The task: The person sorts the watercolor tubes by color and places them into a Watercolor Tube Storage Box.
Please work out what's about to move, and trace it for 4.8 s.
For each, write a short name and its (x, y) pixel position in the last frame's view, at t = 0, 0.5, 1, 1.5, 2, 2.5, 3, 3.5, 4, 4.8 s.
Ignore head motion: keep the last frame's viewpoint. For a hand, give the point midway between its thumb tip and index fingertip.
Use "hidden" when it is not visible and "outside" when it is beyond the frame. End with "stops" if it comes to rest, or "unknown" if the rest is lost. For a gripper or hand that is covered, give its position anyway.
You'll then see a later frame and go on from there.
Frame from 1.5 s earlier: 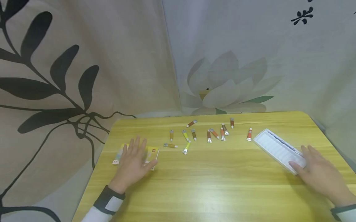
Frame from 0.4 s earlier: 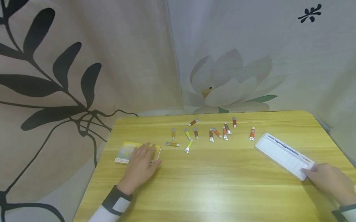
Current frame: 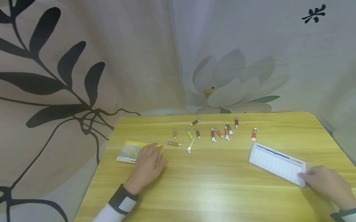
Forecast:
white slotted storage tray: (278, 165) (263, 166) (245, 163) (233, 165) (222, 166) (215, 167) stops
left hand: (162, 154) (167, 155) (178, 166) (185, 170) (188, 171) (188, 171) (187, 170) (186, 172) (187, 172) (186, 147)
right hand: (300, 177) (284, 174) (267, 170) (252, 167) (241, 170) (235, 172) stops

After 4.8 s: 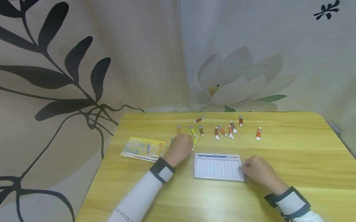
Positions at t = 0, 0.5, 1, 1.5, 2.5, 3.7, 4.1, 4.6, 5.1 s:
left hand: (189, 145) (192, 143) (192, 144) (191, 148) (197, 171) (194, 173) stops

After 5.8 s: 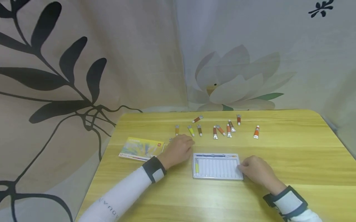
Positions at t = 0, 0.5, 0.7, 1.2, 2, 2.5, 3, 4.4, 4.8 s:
yellow paint tube: (191, 131) (191, 131) (192, 133) (193, 134) (198, 151) hidden hidden hidden hidden
left hand: (189, 147) (187, 134) (187, 135) (189, 136) (194, 151) (195, 167) (196, 171) stops

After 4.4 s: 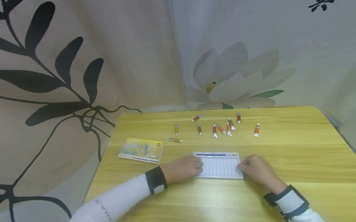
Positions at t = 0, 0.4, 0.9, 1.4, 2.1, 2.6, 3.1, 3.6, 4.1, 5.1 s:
ochre paint tube: (176, 140) (176, 140) (176, 140) (176, 140) (176, 140) (179, 142) (180, 143) (189, 148) hidden hidden
left hand: (194, 171) (195, 171) (195, 172) (194, 172) (177, 143) (175, 144) (174, 146) (185, 147) (195, 157) (198, 172)

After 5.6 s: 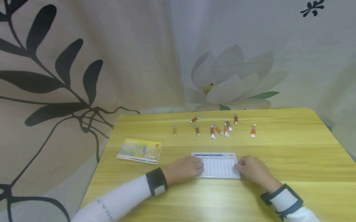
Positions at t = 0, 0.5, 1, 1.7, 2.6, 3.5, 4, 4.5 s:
orange-tan paint tube: (175, 131) (175, 131) (175, 131) (175, 131) (175, 131) (175, 129) (180, 133) (184, 138)
left hand: (195, 170) (196, 170) (195, 172) (197, 171) (188, 153) (169, 134) (170, 136) (178, 140)

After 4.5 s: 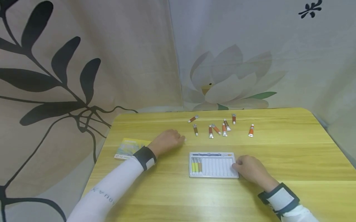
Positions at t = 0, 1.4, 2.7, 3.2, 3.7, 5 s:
orange-tan paint tube: (183, 138) hidden (204, 163) (204, 163) (203, 163) (203, 166)
left hand: (177, 140) (197, 168) (198, 172) (199, 173) (199, 173) (190, 134)

